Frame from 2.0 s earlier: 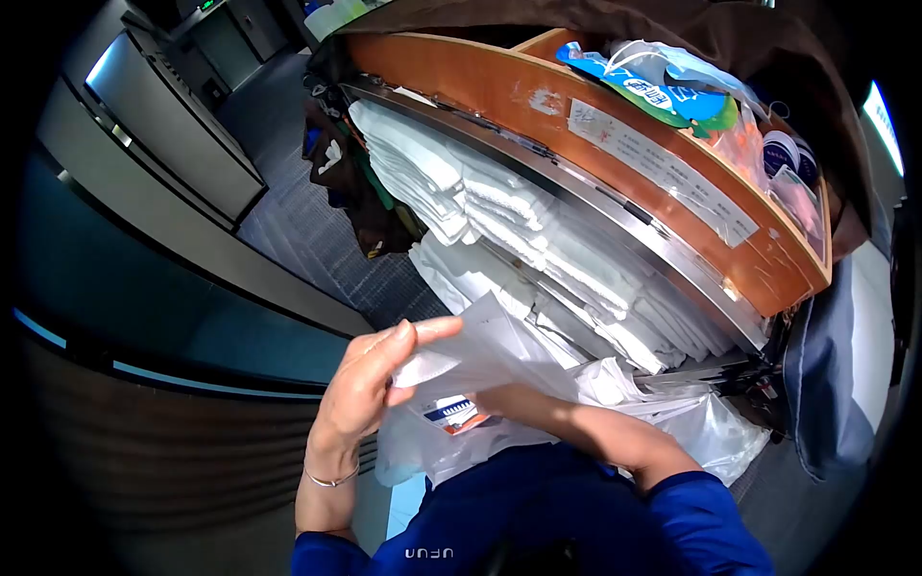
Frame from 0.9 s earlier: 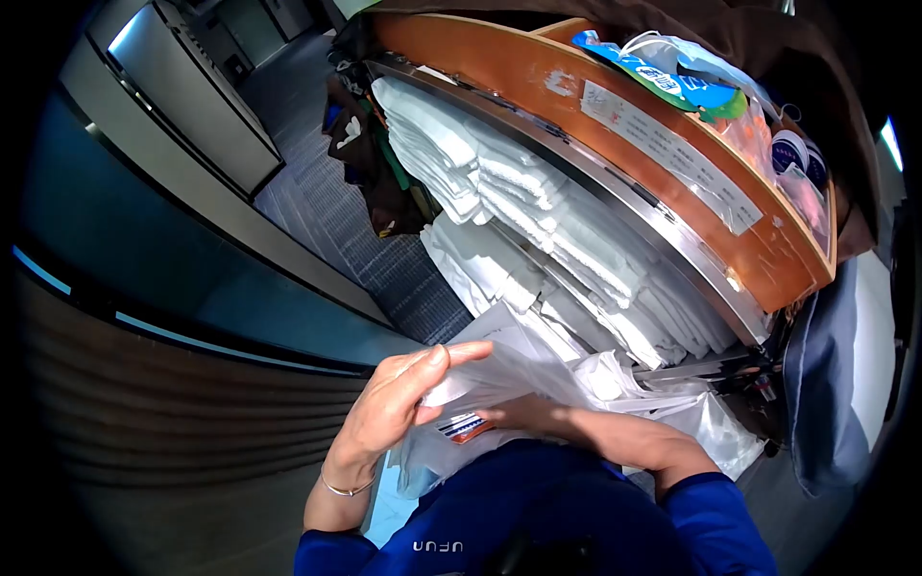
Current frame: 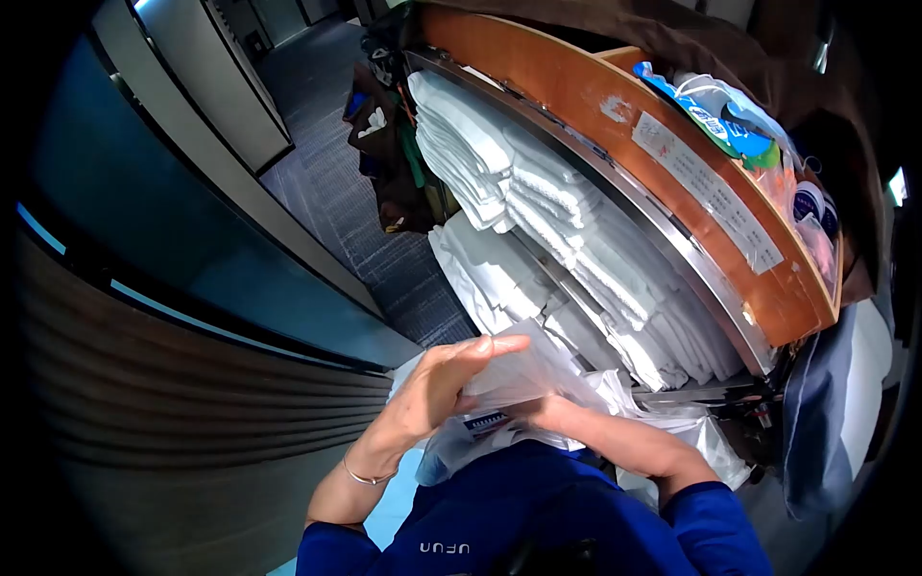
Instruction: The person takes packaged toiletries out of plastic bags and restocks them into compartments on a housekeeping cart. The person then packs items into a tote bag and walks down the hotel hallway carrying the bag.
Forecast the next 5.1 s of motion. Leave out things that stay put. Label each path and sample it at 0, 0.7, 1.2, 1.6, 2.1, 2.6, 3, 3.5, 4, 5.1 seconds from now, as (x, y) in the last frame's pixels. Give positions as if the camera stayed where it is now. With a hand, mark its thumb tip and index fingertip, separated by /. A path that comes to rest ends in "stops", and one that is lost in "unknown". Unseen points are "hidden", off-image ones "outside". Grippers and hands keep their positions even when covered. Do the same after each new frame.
translucent plastic bag: (497, 396) (475, 365) (463, 366) (443, 355) (298, 272) (309, 267) (327, 211) (371, 165) (414, 125) (467, 48)
bundle of toothbrush and comb packets: (487, 422) (508, 411) (585, 451) (634, 345) (604, 251) (695, 136) (770, 119) (792, 8) hidden outside
brown cloth cart cover: (735, 58) (735, 58) (735, 58) (735, 58) (735, 58) (735, 58) (735, 58) (735, 58) (735, 58) outside
left hand: (479, 337)/(520, 343) (452, 305)/(488, 308) (441, 329)/(493, 330) (415, 295)/(462, 299) (293, 224)/(342, 236) (305, 197)/(326, 200) (304, 125)/(319, 155) (332, 59)/(369, 25) (448, 23)/(476, 18) outside
right hand: (472, 396)/(455, 369) (536, 405)/(510, 385) (560, 431)/(576, 415) (633, 390)/(604, 329) (671, 223)/(663, 139) (776, 155)/(707, 66) (803, 114)/(758, 44) unknown

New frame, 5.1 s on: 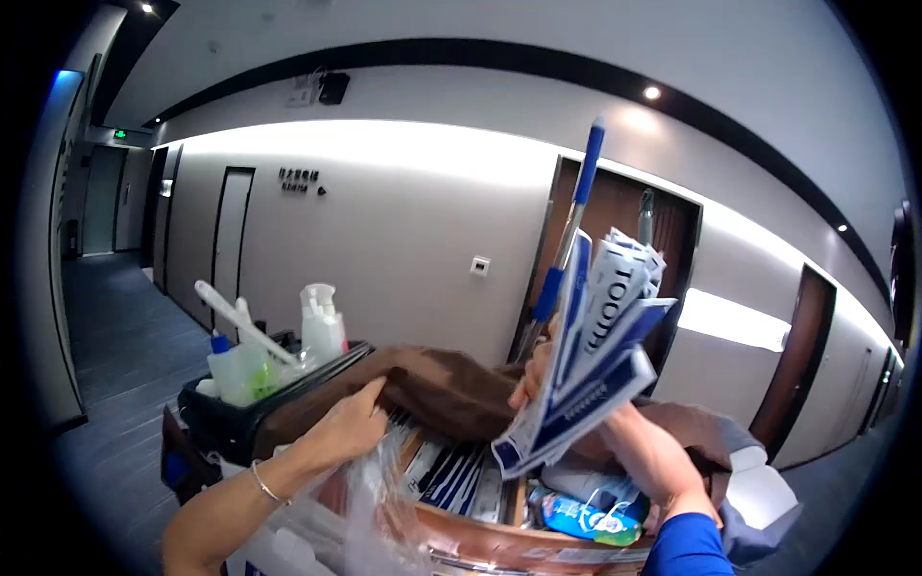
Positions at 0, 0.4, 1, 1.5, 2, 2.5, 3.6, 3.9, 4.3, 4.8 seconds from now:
translucent plastic bag: (367, 518) (347, 525) (355, 532) (353, 535) (366, 540) (394, 550) (354, 558) (352, 554) (343, 535) (311, 525)
bundle of toothbrush and comb packets: (594, 353) (420, 391) (414, 393) (420, 398) (422, 402) (456, 391) (475, 386) (463, 397) (462, 410) (466, 464)
brown cloth cart cover: (461, 392) (523, 396) (482, 385) stops
blue and white comb packets (first bunch): hidden (402, 427) (404, 433) (404, 432) (425, 440) (445, 447) (393, 480) (387, 468) (379, 447) (377, 447)
left hand: (377, 409)/(375, 377) (396, 415)/(387, 369) (416, 423)/(413, 389) (415, 419)/(411, 397) (433, 442)/(425, 412) (443, 458)/(435, 450) (379, 492)/(408, 478) (371, 484)/(396, 472) (363, 456)/(387, 442) (349, 443)/(389, 447)
right hand: (584, 382)/(542, 354) (431, 431)/(416, 390) (426, 432)/(409, 393) (442, 425)/(423, 392) (458, 445)/(432, 402) (492, 438)/(457, 402) (504, 429)/(476, 397) (502, 435)/(474, 403) (499, 430)/(471, 398) (492, 444)/(485, 432)

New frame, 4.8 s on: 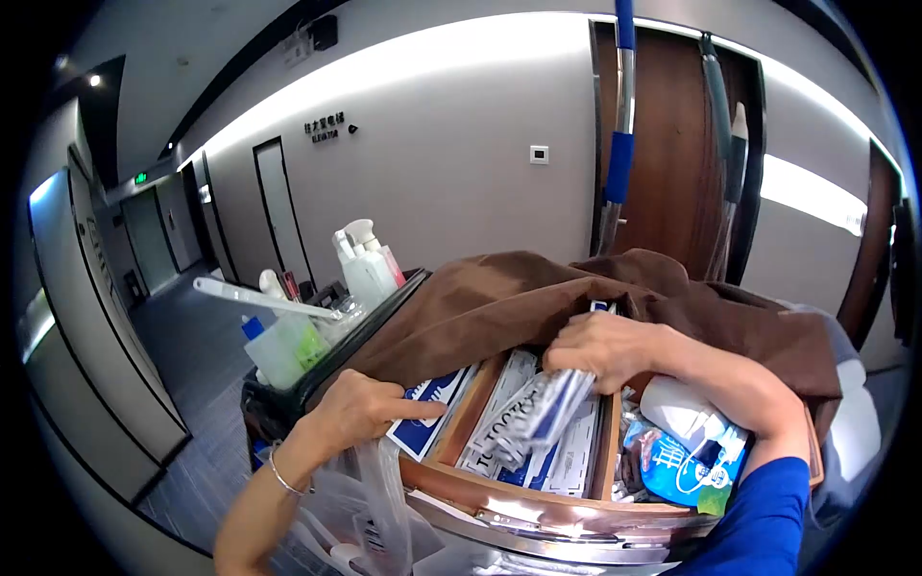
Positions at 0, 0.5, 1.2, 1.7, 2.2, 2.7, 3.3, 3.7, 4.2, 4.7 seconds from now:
translucent plastic bag: (360, 518) (354, 501) (353, 497) (353, 515) (364, 514) (354, 504) (353, 502) (354, 500) (360, 509) (355, 519)
bundle of toothbrush and comb packets: (545, 410) (541, 409) (536, 414) (536, 427) stops
brown cloth cart cover: (562, 291) (562, 291) (562, 291) (562, 291) (562, 291) (562, 291) (562, 291) (562, 291) (562, 291) (571, 239)
blue and white comb packets (first bunch): (429, 410) (422, 407) (426, 407) (425, 407) (429, 402) (427, 405) (426, 407) (424, 407) (425, 402) (412, 369)
blue and white comb packets (second bunch): hidden hidden (531, 393) (541, 364) (534, 345) (554, 409) (568, 346) (546, 348) (568, 274) (464, 267)
left hand: (397, 410)/(442, 410) (398, 399)/(435, 405) (398, 406)/(438, 410) (406, 406)/(435, 405) (411, 408)/(436, 404) (403, 408)/(433, 403) (409, 405)/(434, 402) (407, 407)/(433, 402) (399, 400)/(432, 397) (399, 406)/(413, 388)
right hand: (574, 383)/(563, 371) (565, 392)/(558, 386) (571, 395)/(530, 376) (572, 357)/(563, 352) (566, 347)/(557, 339) (606, 408)/(579, 386) (580, 368)/(563, 357) (576, 358)/(557, 341) (574, 304)/(562, 282) (507, 266)/(489, 254)

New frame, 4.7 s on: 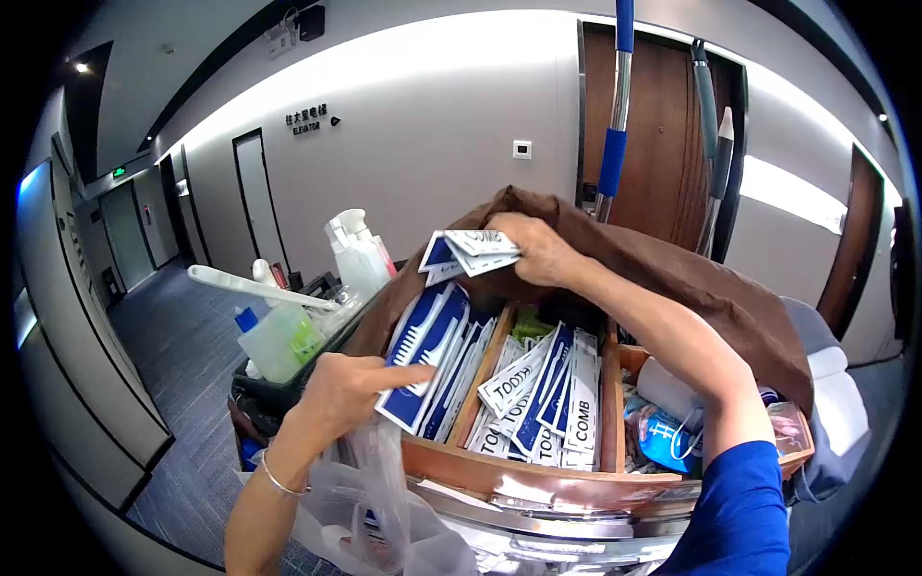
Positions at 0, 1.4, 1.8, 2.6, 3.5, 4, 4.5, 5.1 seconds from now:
translucent plastic bag: (375, 511) (385, 508) (383, 506) (389, 500) (391, 512) (394, 515) (390, 520) (384, 502)
brown cloth cart cover: (562, 230) (601, 277) stops
blue and white comb packets (first bunch): (425, 353) (462, 357) (460, 367) stops
blue and white comb packets (second bunch): (468, 253) (481, 345) (471, 354) stops
blue and white comb packets (third bunch): hidden hidden (565, 403) (525, 391) (544, 371) (570, 380) (558, 367) (549, 370)
left hand: (412, 391)/(427, 372) (456, 391)/(424, 389) (452, 400)/(418, 408) (451, 403)/(418, 408) (450, 404)/(427, 411) (448, 402)/(428, 412) (451, 403)/(421, 412) (451, 403)/(418, 410)
right hand: (510, 253)/(493, 241) (565, 379)/(531, 356) (589, 369)/(590, 362) (555, 383)/(523, 369) (567, 368)/(534, 347) (597, 390)/(569, 392) (591, 367)/(568, 353) (582, 362)/(569, 364)

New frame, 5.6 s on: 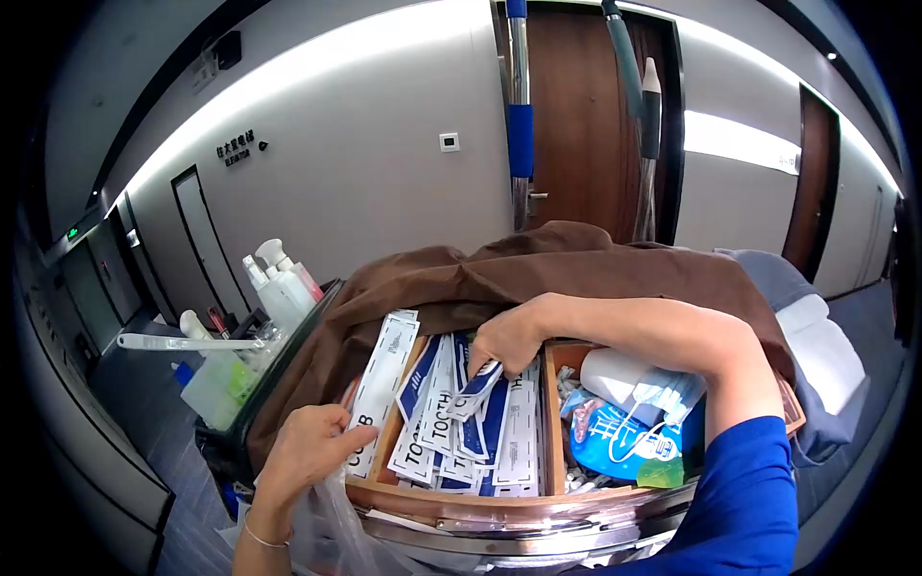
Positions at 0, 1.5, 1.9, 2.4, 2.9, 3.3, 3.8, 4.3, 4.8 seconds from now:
translucent plastic bag: (329, 536) (335, 551) (308, 541) (318, 538) (338, 545) stops
bundle of toothbrush and comb packets: (464, 425) (464, 425) (464, 425) (464, 425) (464, 425) (474, 419) (458, 404) (496, 428) (484, 420)
blue and white comb packets (first bunch): (379, 393) (379, 390) (371, 416) hidden hidden hidden hidden hidden hidden
blue and white comb packets (second bunch): (386, 382) (385, 374) (375, 408) hidden hidden hidden hidden hidden hidden
blue and white comb packets (third bunch): (478, 389) (316, 270) (320, 399) (366, 387) (380, 377) (380, 385) (372, 398) stops
left hand: (369, 439)/(346, 444) (376, 436)/(343, 442) (300, 411)/(309, 412) (368, 420)/(341, 416) (379, 423)/(353, 427) (376, 420)/(355, 429) (374, 422)/(357, 435) (373, 420)/(356, 426) (375, 422)/(363, 421)
right hand: (510, 382)/(480, 387) (326, 320)/(308, 281) (355, 390)/(327, 401) (386, 374)/(353, 362) (503, 346)/(484, 343) (507, 403)/(479, 388) (449, 360)/(432, 354) (532, 403)/(495, 419) (490, 361)/(438, 338)

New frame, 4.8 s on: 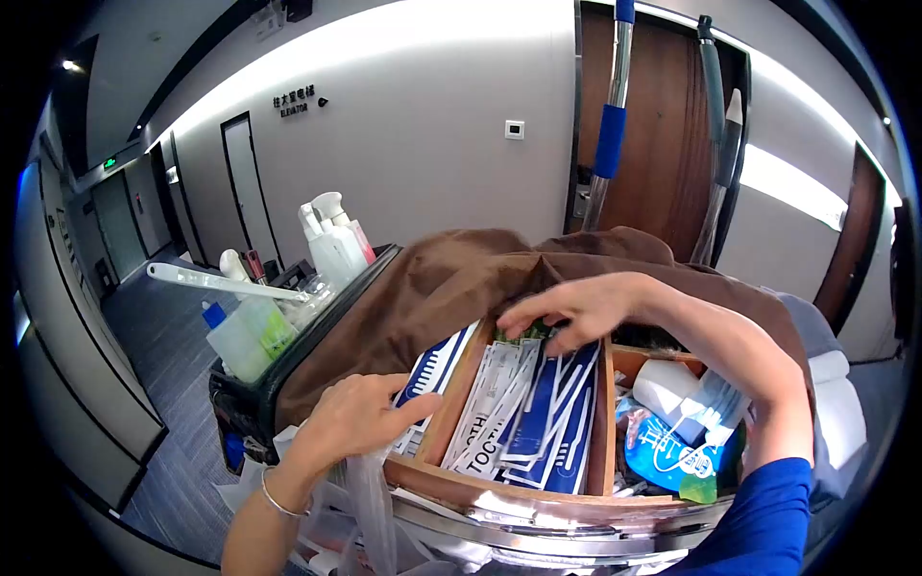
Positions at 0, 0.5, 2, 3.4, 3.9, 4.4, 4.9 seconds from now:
translucent plastic bag: (357, 526) (369, 536) hidden outside outside outside outside
brown cloth cart cover: (533, 266) (542, 136) (580, 302) outside outside hidden hidden
blue and white comb packets (third bunch): (435, 374) (450, 337) (415, 372) (415, 372) hidden hidden hidden
left hand: (435, 400)/(414, 396) (437, 390)/(415, 393) outside outside outside unknown
right hand: (560, 354)/(507, 322) (492, 105)/(479, 116) (420, 366)/(368, 316) outside outside outside outside

